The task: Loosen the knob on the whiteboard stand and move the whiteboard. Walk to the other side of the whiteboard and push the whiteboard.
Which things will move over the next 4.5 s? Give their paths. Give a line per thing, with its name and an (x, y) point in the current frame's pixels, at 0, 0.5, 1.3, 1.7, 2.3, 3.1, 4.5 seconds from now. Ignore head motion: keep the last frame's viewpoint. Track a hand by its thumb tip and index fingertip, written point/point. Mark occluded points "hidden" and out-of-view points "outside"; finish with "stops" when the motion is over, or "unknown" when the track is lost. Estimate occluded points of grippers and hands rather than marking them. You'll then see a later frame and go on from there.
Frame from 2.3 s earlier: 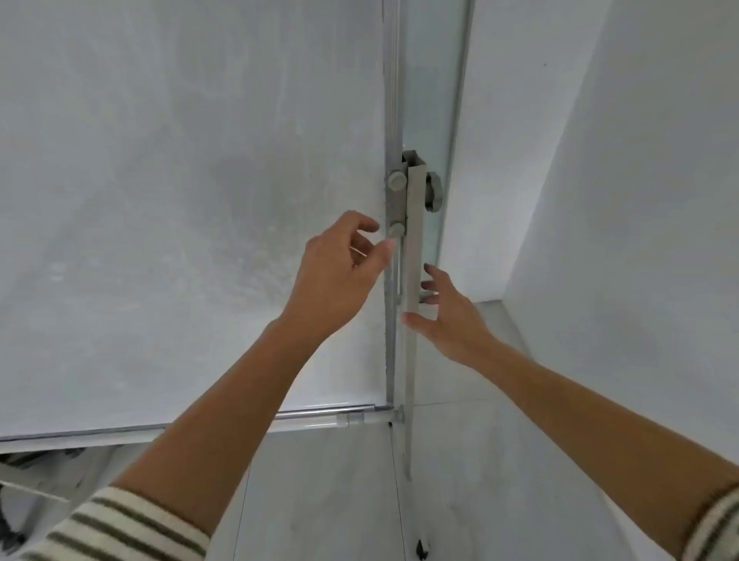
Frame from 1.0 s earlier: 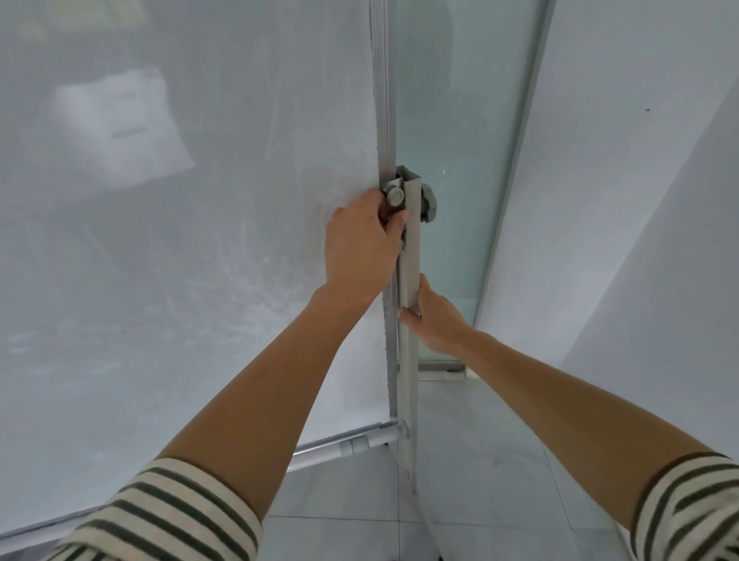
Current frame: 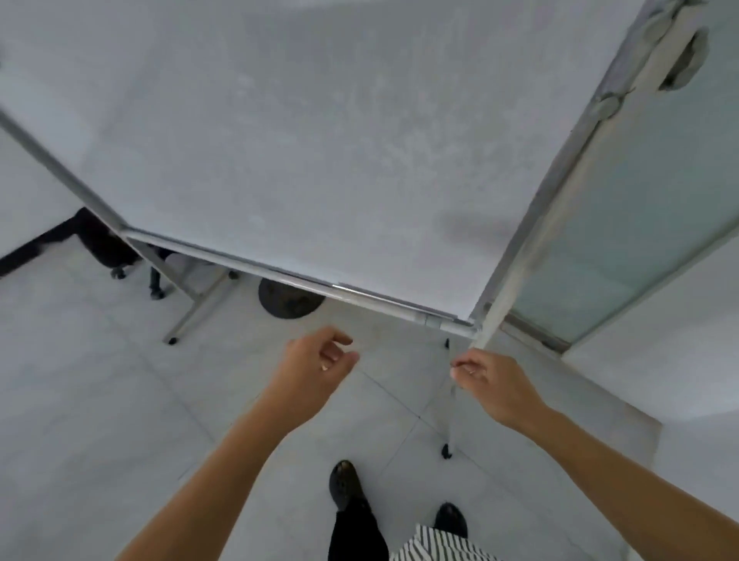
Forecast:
whiteboard on a wheeled stand: (335, 139) (335, 139) (335, 139) (335, 139) (7, 32) outside outside
left hand: (356, 356)/(352, 349) (32, 542)/(29, 538) outside outside outside outside outside
right hand: (452, 372)/(448, 370) (238, 431)/(226, 428) (51, 255)/(51, 252) outside outside/(15, 127) outside outside

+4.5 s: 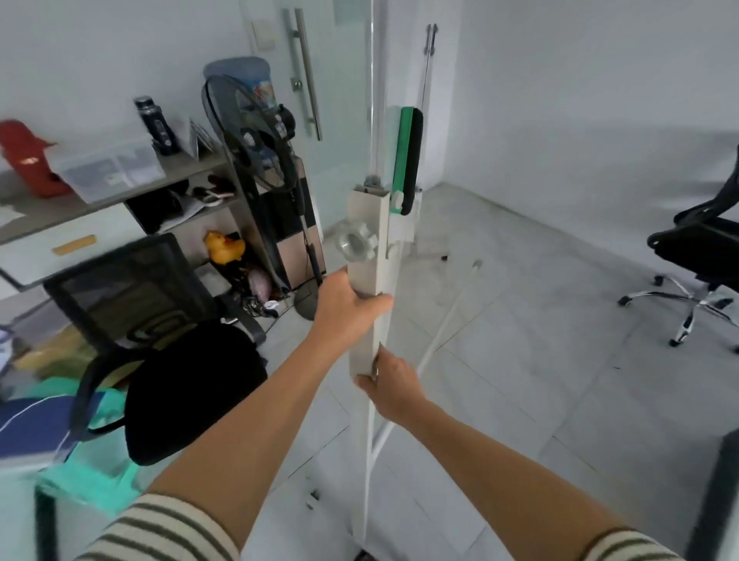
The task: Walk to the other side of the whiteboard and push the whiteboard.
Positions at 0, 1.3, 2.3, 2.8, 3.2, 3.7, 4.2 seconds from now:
whiteboard on a wheeled stand: (398, 150) outside hidden hidden hidden hidden hidden
left hand: (391, 302)/(373, 303) outside unknown
right hand: (359, 375)/(370, 354) outside unknown

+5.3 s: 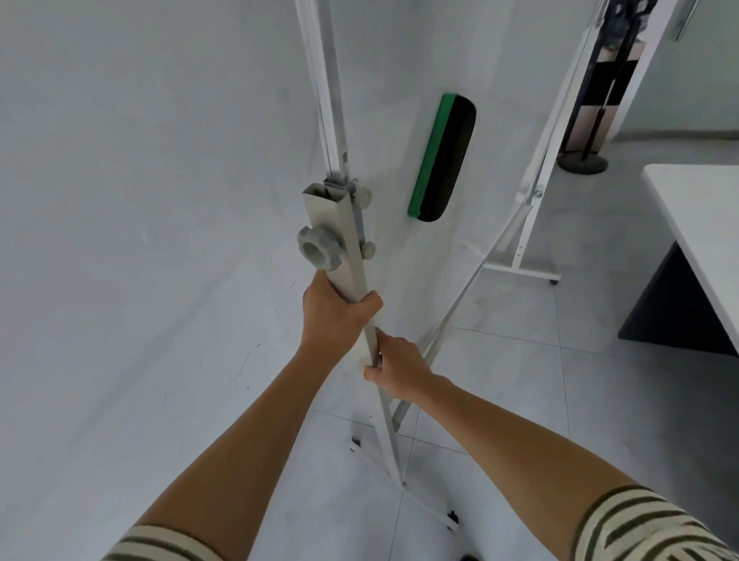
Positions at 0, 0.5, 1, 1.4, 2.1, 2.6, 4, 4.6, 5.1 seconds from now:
whiteboard on a wheeled stand: (450, 162) (423, 300) outside hidden hidden hidden hidden hidden hidden
left hand: (377, 291)/(353, 282) (314, 503)/(275, 484) outside unknown
right hand: (362, 369)/(363, 337) outside/(319, 506) outside unknown

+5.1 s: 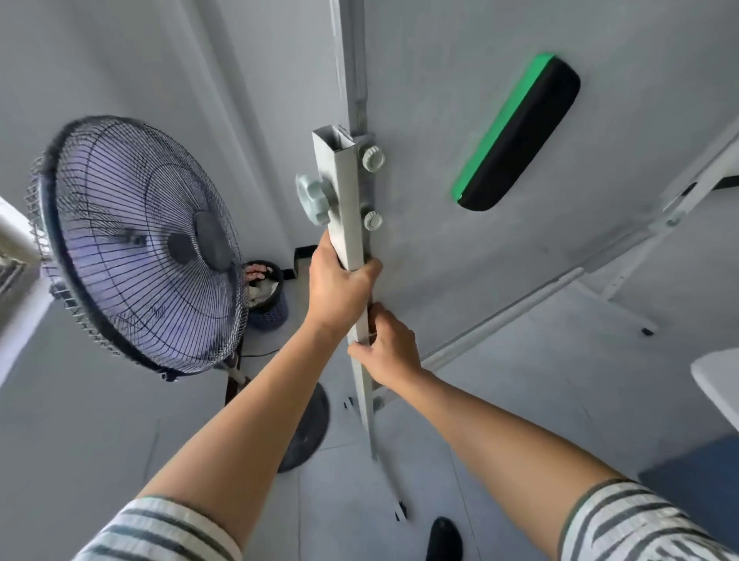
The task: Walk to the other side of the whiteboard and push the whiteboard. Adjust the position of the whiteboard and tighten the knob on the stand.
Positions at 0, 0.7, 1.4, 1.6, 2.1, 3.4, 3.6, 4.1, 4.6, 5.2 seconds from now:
whiteboard on a wheeled stand: (531, 162) (581, 358) outside hidden hidden (285, 281) (285, 281) (285, 281) (626, 322) (491, 269)
left hand: (371, 266)/(358, 258) outside unknown
right hand: (354, 343)/(366, 325) outside outside outside unknown

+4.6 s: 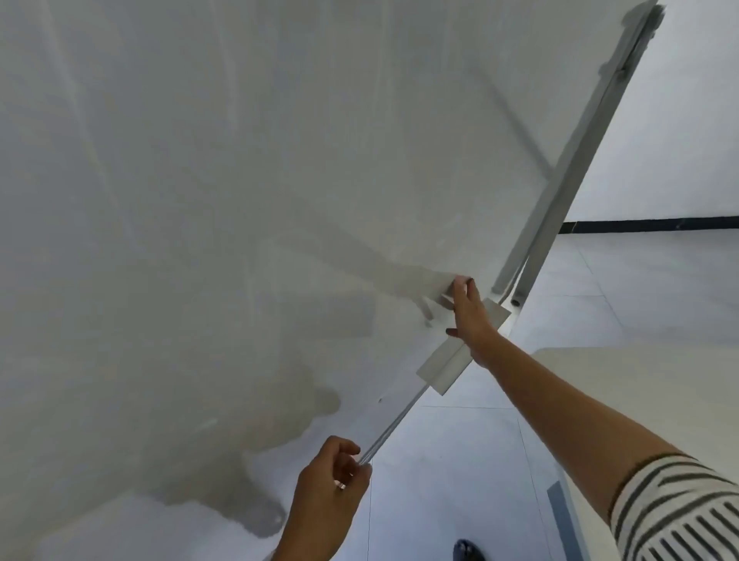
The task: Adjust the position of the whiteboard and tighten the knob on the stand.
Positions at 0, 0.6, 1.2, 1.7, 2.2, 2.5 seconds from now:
whiteboard on a wheeled stand: (266, 231) (258, 208) (273, 144) (275, 99) (295, 55) (305, 59)
left hand: (369, 467)/(363, 458) (371, 362)/(367, 358) (367, 281)/(359, 290) (372, 197)/(365, 203) (379, 118)/(377, 113) (387, 61)/(376, 56)
right hand: (457, 275)/(454, 277) (388, 228)/(401, 222) (343, 209)/(350, 194) (347, 163)/(343, 166) (384, 110)/(385, 95) (374, 107)/(361, 103)

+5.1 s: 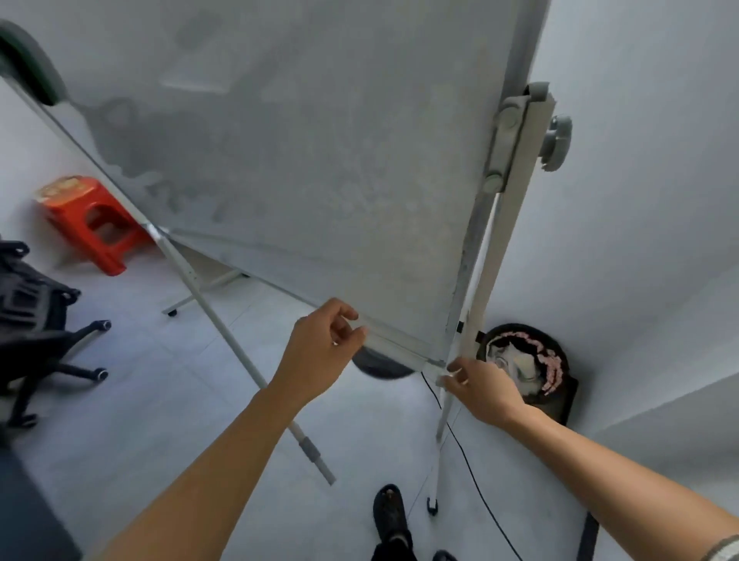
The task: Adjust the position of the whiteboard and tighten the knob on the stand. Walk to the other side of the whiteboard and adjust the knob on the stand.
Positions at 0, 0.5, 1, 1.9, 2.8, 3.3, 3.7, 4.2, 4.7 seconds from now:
whiteboard on a wheeled stand: (300, 150) (300, 150) (300, 150) (300, 150) (49, 54) (91, 61) (105, 50) (114, 47) (60, 31)
left hand: (366, 327)/(357, 323) (134, 538)/(128, 536) outside outside (4, 73)/(55, 105) (34, 64)/(93, 103) (44, 64)/(104, 105) (53, 54)/(102, 87) (44, 56)/(86, 78)
right hand: (442, 374)/(449, 371) (318, 434)/(323, 423) (169, 403)/(179, 396) (88, 219)/(98, 216) (94, 138)/(99, 155) (113, 124)/(125, 147) (131, 128)/(140, 150) (135, 118)/(147, 145) (103, 113)/(111, 124)

